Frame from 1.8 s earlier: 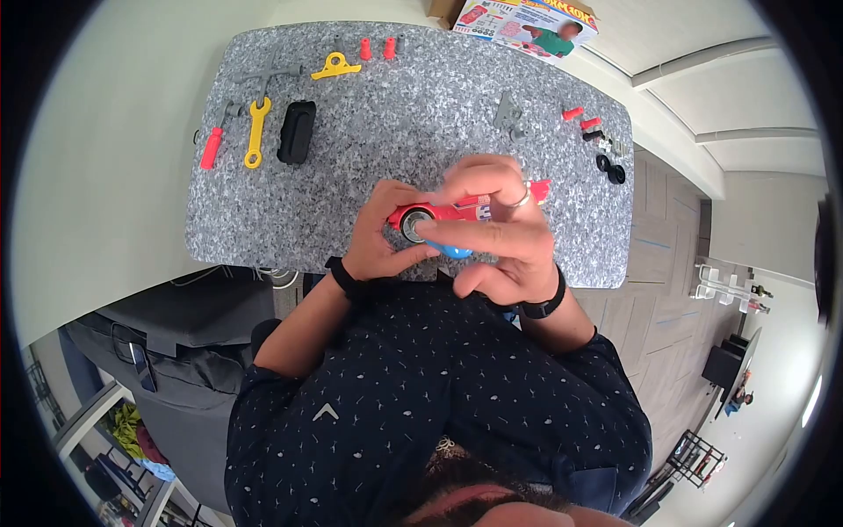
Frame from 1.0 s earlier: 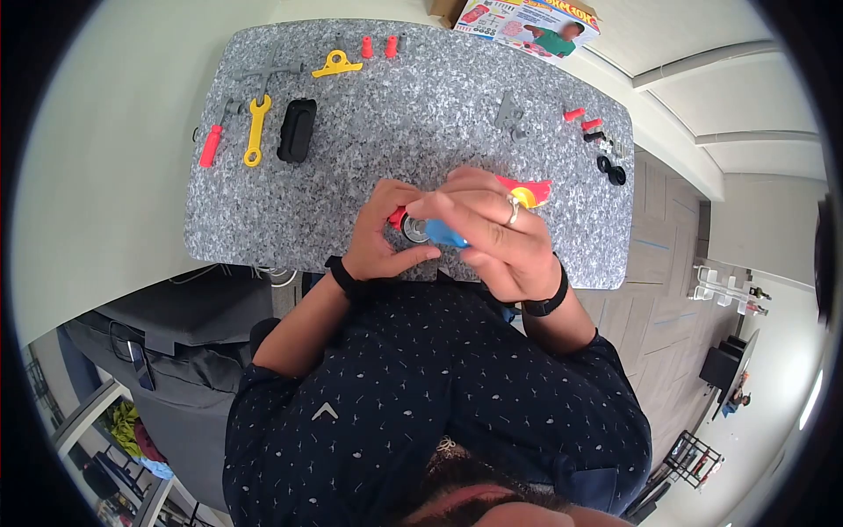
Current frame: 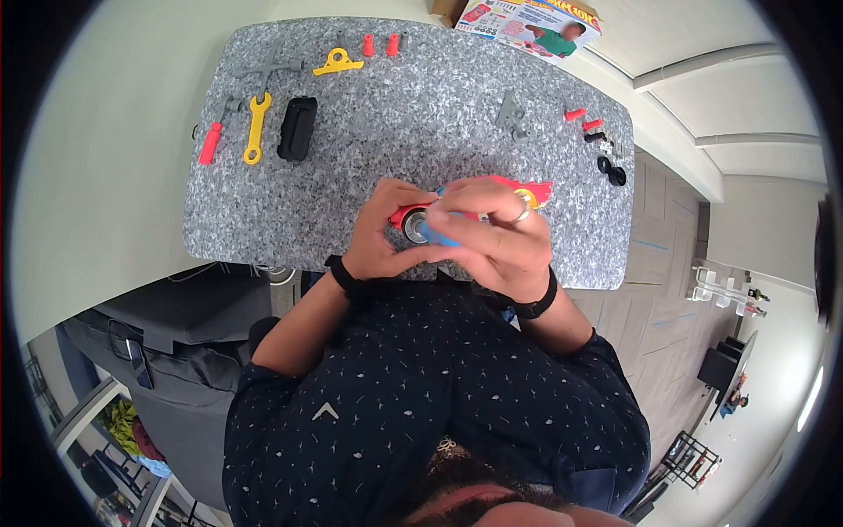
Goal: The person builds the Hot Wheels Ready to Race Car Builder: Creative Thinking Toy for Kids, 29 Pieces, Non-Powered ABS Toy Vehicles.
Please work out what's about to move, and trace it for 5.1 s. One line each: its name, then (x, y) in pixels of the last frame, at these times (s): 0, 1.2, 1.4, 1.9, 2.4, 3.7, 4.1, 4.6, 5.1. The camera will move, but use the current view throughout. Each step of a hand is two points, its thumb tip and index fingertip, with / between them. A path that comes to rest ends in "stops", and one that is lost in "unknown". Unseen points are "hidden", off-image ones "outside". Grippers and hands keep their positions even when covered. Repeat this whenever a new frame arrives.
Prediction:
red toy car with yellow chassis: (469, 203) (472, 200) (472, 200) (471, 201) (444, 193) (451, 189) (449, 192) stops
blue toy screwdriver: (441, 233) (457, 225) (450, 229) (455, 231) (629, 187) (526, 210) (601, 186) (608, 171) (551, 199)
gray plastic screw: (418, 227) (417, 226) (417, 226) (418, 226) (375, 197) stops
black wheel half: (605, 165) (605, 165) (605, 165) (605, 165) (605, 165) (605, 165) (605, 165) (601, 166) (524, 205)
black wheel half: (616, 177) (616, 177) (616, 177) (616, 177) (619, 176) (488, 196) (482, 204) stops
left hand: (437, 255)/(432, 201) (434, 246)/(431, 201) (429, 242)/(427, 201) (434, 244)/(430, 200) (391, 209)/(391, 173) (471, 231)/(477, 161) (489, 234)/(477, 167) (477, 229)/(480, 173) (477, 231)/(479, 173)
right hand: (430, 261)/(427, 225) (426, 261)/(423, 233) (423, 258)/(414, 239) (435, 254)/(424, 242) (614, 180)/(632, 169) (483, 223)/(505, 191) (573, 176)/(595, 163) (594, 168)/(606, 161) (520, 207)/(523, 187)

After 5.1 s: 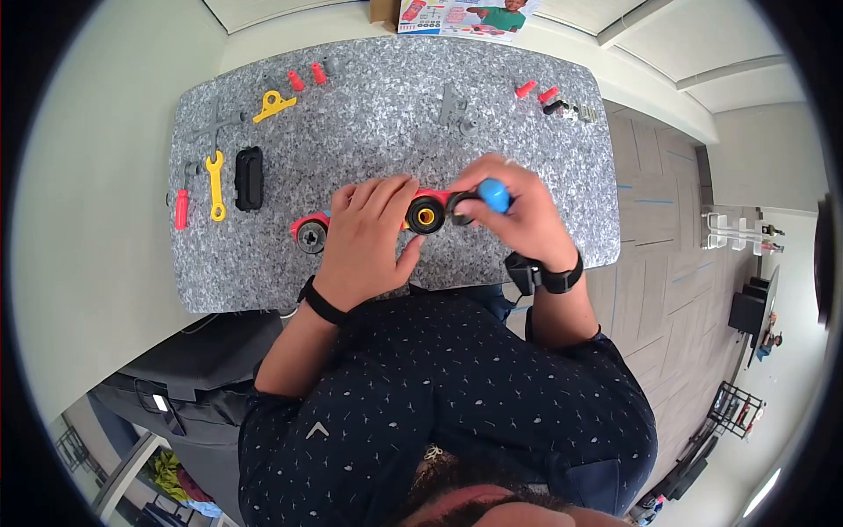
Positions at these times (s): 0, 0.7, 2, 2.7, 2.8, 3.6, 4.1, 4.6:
blue toy screwdriver: (493, 194) (457, 218) (457, 222) (455, 233) (480, 219) (560, 138) (476, 206) (453, 212)
black wheel half: (462, 208) (419, 219) (414, 218) (420, 218) stops
black plastic screw: (552, 107) (552, 107) (552, 107) (552, 107) (552, 107) (498, 155) (428, 220) (421, 226)
right hand: (460, 210)/(457, 189) (427, 230)/(423, 200) (427, 237)/(423, 202) (414, 239)/(435, 204) (434, 215)/(455, 186) (531, 125)/(531, 116) (442, 208)/(427, 196) (454, 229)/(425, 194)

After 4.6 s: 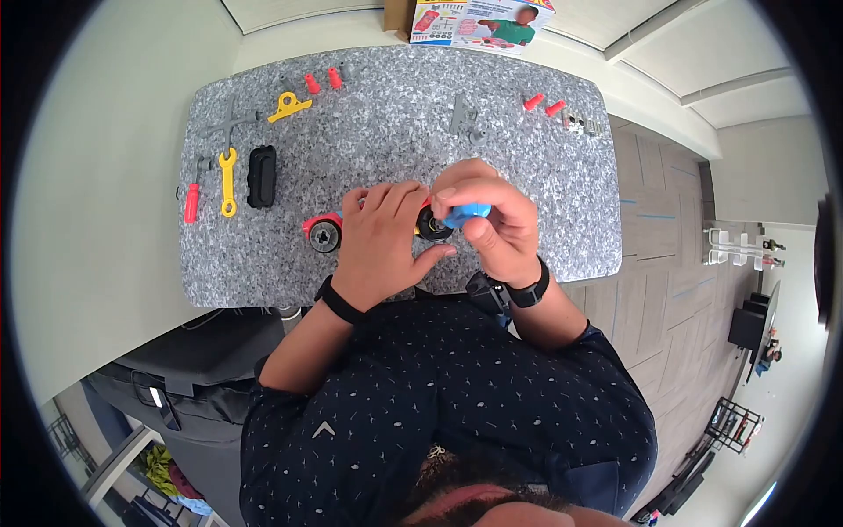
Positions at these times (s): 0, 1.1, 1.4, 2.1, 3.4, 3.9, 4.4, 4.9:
red toy car with yellow chassis: (398, 217) (406, 216) (407, 217) (406, 217) (400, 218) (394, 229) (409, 217) (431, 215)
blue toy screwdriver: (466, 212) (458, 201) (466, 202) (462, 206) (507, 207) (494, 233) (511, 243) (582, 166)
left hand: (450, 250)/(427, 197) (441, 221)/(448, 192) (438, 223)/(447, 189) (437, 222)/(445, 187) (428, 211)/(453, 179) (307, 227)/(292, 203) (352, 249)/(342, 202) (375, 247)/(372, 202)
right hand: (466, 229)/(440, 195) (446, 215)/(441, 178) (450, 209)/(459, 173) (444, 221)/(447, 179) (475, 222)/(475, 180) (465, 240)/(461, 206) (477, 248)/(484, 221) (556, 160)/(566, 145)

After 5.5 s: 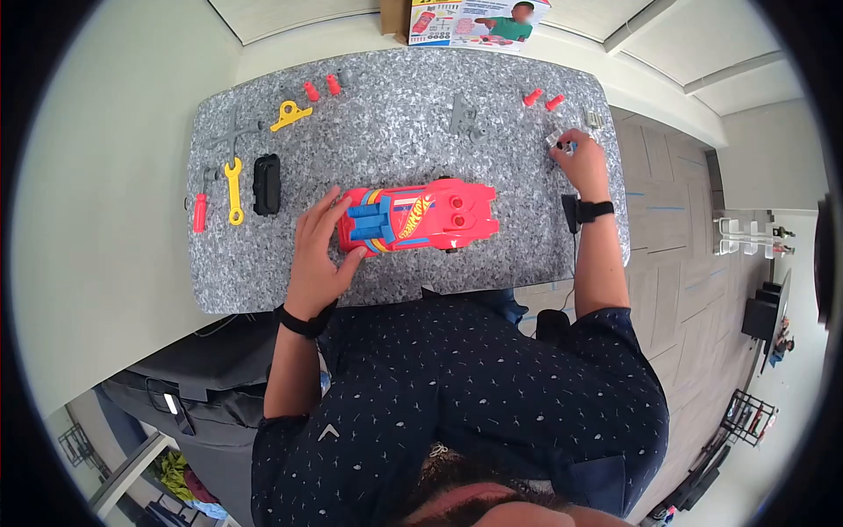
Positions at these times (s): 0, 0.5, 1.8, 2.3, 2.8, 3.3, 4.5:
red toy car with yellow chassis: (416, 217) (426, 215) (393, 218) (397, 219) stops
blue toy screwdriver: (572, 148) (495, 211) (535, 120) (457, 194) (455, 173) (452, 180) (463, 186)
chrome engine piece with two holes: (558, 141) (470, 210) (435, 216) stops
red plastic screw: (532, 96) (532, 96) (520, 110) hidden hidden hidden hidden
left hand: (361, 249)/(351, 200) (409, 242)/(403, 194) (368, 247)/(361, 198) (415, 234)/(412, 181) (439, 204)/(435, 177) (435, 201)/(437, 194) (437, 204)/(449, 177)
right hand: (556, 150)/(564, 139) (478, 227)/(466, 195) (510, 116)/(516, 100) (432, 198)/(428, 195) (445, 164)/(433, 159) (456, 182)/(429, 158) (437, 191)/(418, 153)

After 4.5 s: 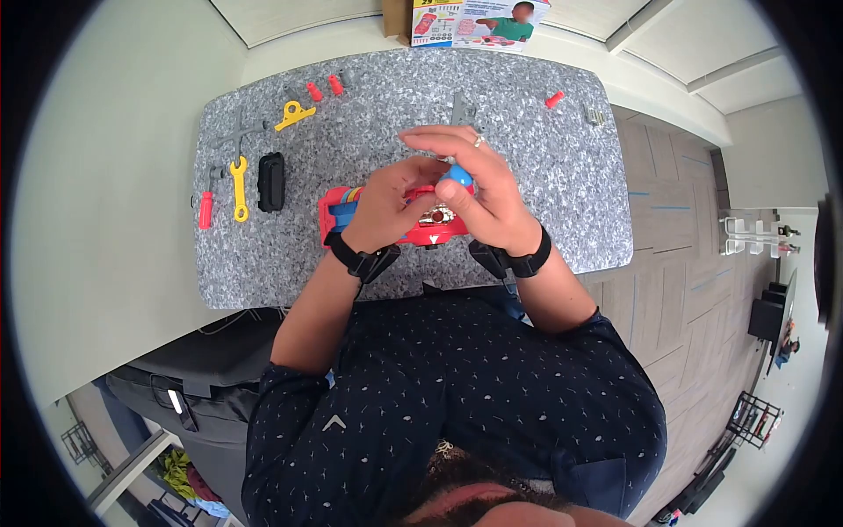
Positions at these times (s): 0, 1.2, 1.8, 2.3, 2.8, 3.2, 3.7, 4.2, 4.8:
blue toy screwdriver: (457, 177) (440, 172) (546, 128) (573, 101) (482, 187) (495, 187) (447, 197) stops
red plastic screw: (555, 99) (555, 99) (554, 100) (553, 101) (427, 191) hidden hidden hidden hidden
left hand: (436, 198)/(447, 172) (428, 198)/(440, 168) (438, 214)/(448, 176) (424, 220)/(432, 181) (433, 205)/(433, 176) (438, 227)/(443, 204) (438, 222)/(438, 198) stops
right hand: (432, 182)/(414, 146) (432, 190)/(424, 157) (535, 112)/(536, 92) (553, 95)/(562, 93) (459, 190)/(453, 177) (527, 179)/(484, 164) (451, 207)/(437, 184) (439, 218)/(439, 189) (436, 213)/(435, 180)

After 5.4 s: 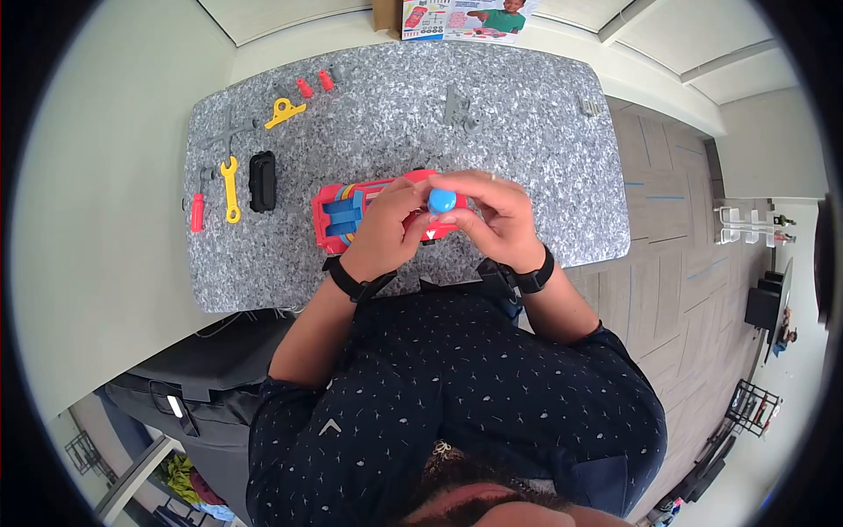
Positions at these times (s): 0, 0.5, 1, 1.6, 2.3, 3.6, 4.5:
red toy car with yellow chassis: (393, 211) (393, 211) (393, 211) (401, 215) (396, 212) (395, 211) (301, 173)
blue toy screwdriver: (441, 202) (478, 202) (461, 194) hidden hidden (508, 151) (476, 105)
ribbed chrome engine piece: (589, 107) (589, 107) (589, 107) (591, 108) (358, 220) hidden hidden
left hand: (428, 215)/(437, 196) (430, 217)/(439, 197) (431, 220)/(439, 196) (430, 221)/(438, 188) (363, 255)/(337, 188) (384, 249)/(375, 186) (320, 224)/(310, 187)
right hand: (434, 224)/(436, 181) (441, 205)/(444, 179) (431, 197)/(431, 181) (578, 109)/(599, 103) (378, 230)/(364, 203) (492, 157)/(499, 148) (465, 112)/(454, 104)

